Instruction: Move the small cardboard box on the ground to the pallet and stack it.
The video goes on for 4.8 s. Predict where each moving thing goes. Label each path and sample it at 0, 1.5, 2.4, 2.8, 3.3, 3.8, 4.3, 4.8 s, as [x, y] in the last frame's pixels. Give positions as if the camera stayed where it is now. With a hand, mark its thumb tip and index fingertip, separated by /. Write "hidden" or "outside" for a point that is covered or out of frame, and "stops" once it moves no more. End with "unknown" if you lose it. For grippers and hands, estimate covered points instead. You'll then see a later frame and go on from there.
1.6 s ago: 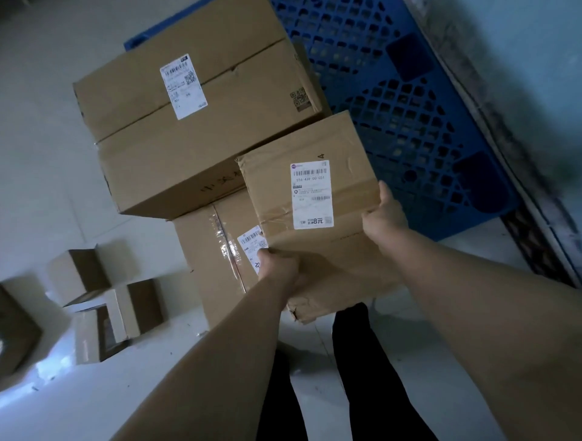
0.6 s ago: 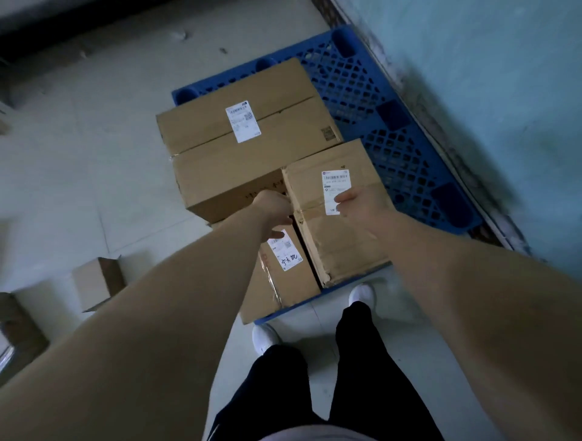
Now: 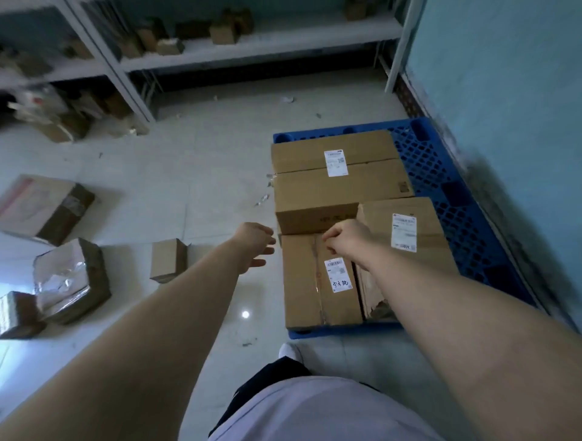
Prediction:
worn flat cardboard box with slanted label: [71, 280] [71, 280] [71, 280] [71, 280] [74, 278] [71, 279] [14, 248] outside
left hand: [268, 236]/[274, 234] outside outside outside [32, 284]/[33, 296] [35, 277]/[36, 291] outside outside
right hand: [331, 240]/[319, 241] outside outside [2, 254]/outside [69, 267]/[85, 264] [69, 269]/[84, 270] [8, 232]/[28, 235] outside

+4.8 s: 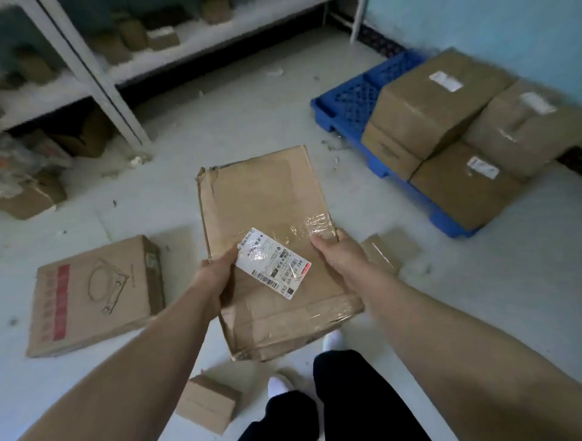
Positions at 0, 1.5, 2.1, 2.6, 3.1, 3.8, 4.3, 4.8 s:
worn flat cardboard box with slanted label: [276, 253] [576, 161] [533, 158] [502, 155] [502, 148] [522, 140] [522, 140] hidden
left hand: [240, 239]/[236, 260] [566, 132]/[516, 160] [529, 137]/[502, 165] [504, 155]/[498, 164] [499, 157]/[478, 166] [511, 143]/[522, 136] [527, 172]/[530, 169] [467, 290]/[475, 287]
right hand: [309, 234]/[323, 232] outside [566, 141]/[567, 153] [529, 144]/[528, 147] [523, 142]/[511, 143] [528, 130]/[521, 130] [527, 145]/[536, 146] [459, 216]/[456, 224]

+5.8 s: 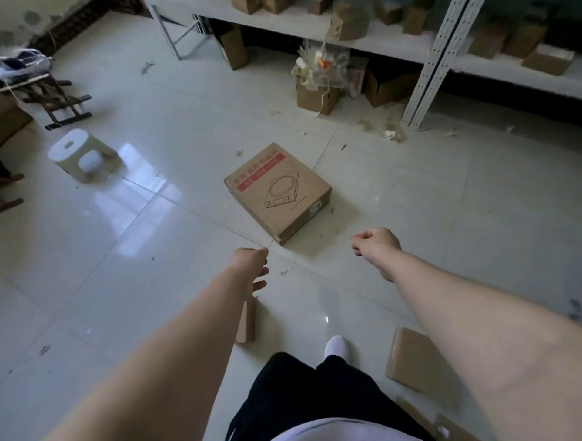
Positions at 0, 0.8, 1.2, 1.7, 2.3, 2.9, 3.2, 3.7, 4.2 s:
induction cooker carton with red print: [277, 192] [277, 192] [277, 192] [271, 191] [281, 185] [295, 120] [328, 99] [471, 105] outside
left hand: [264, 250]/[265, 255] [250, 177]/[252, 179] [268, 206]/[268, 214] [268, 210]/[261, 220] [258, 194]/[249, 204] [255, 119]/[243, 130] [284, 79]/[269, 90] [426, 58]/[412, 61] outside
right hand: [354, 239]/[352, 244] [305, 157]/[303, 159] [307, 181]/[314, 179] [305, 185]/[318, 179] [310, 177]/[324, 178] [326, 117]/[342, 121] [363, 98]/[382, 114] [529, 107]/[540, 152] outside

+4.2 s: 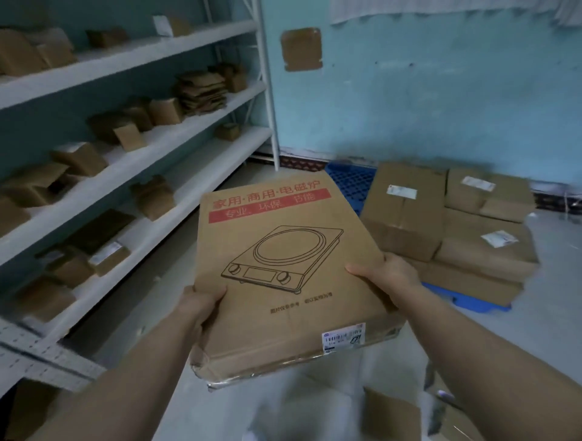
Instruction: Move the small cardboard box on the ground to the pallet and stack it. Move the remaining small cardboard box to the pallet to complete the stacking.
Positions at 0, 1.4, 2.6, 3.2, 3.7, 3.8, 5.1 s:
induction cooker carton with red print: [289, 273] [399, 178] [401, 192] [403, 196] stops
left hand: [226, 281]/[211, 289] [373, 159]/[360, 162] [380, 183]/[364, 173] [402, 152]/[405, 152] [422, 143]/[425, 144] [418, 147]/[421, 147] [456, 298]/[455, 297]
right hand: [342, 261]/[363, 262] [441, 159]/[453, 171] [431, 196]/[464, 196] [452, 180]/[447, 180] [460, 171]/[454, 170] [450, 177]/[443, 176] [430, 384]/[437, 377]

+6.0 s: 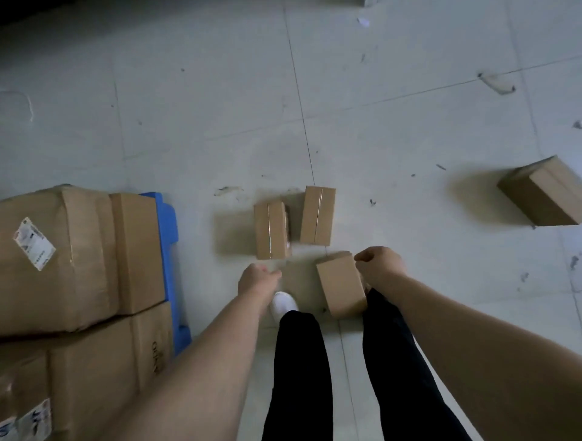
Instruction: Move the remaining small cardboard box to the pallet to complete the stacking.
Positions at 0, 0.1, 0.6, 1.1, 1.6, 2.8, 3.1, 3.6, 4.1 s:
small taped cardboard box with label: [272, 229] [272, 229] [272, 227] [266, 233] [249, 260] outside outside outside outside
small taped cardboard box with label: [318, 216] [318, 216] [320, 213] [322, 222] [309, 228] outside outside outside outside
left hand: [284, 271]/[273, 277] [290, 258]/[286, 263] [290, 239]/[253, 230] [288, 244]/[244, 236] [277, 271]/[221, 265] outside outside outside outside/[21, 299]
right hand: [361, 261]/[352, 258] [353, 244]/[347, 240] [302, 227]/[334, 203] [303, 240]/[334, 207] [295, 259]/[323, 198] outside outside outside outside

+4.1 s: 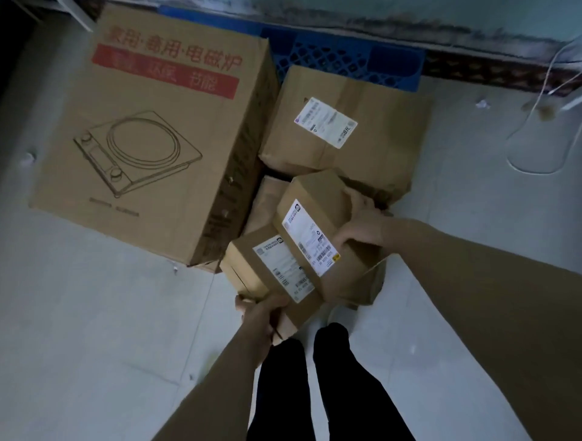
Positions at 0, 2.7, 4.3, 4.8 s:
small taped cardboard box with label: [271, 280] [207, 334] hidden hidden
small taped cardboard box with label: [326, 227] [197, 263] hidden hidden
left hand: [291, 302]/[259, 290] [60, 280]/[96, 262] unknown
right hand: [336, 246]/[344, 187] [181, 263]/[183, 249] outside outside

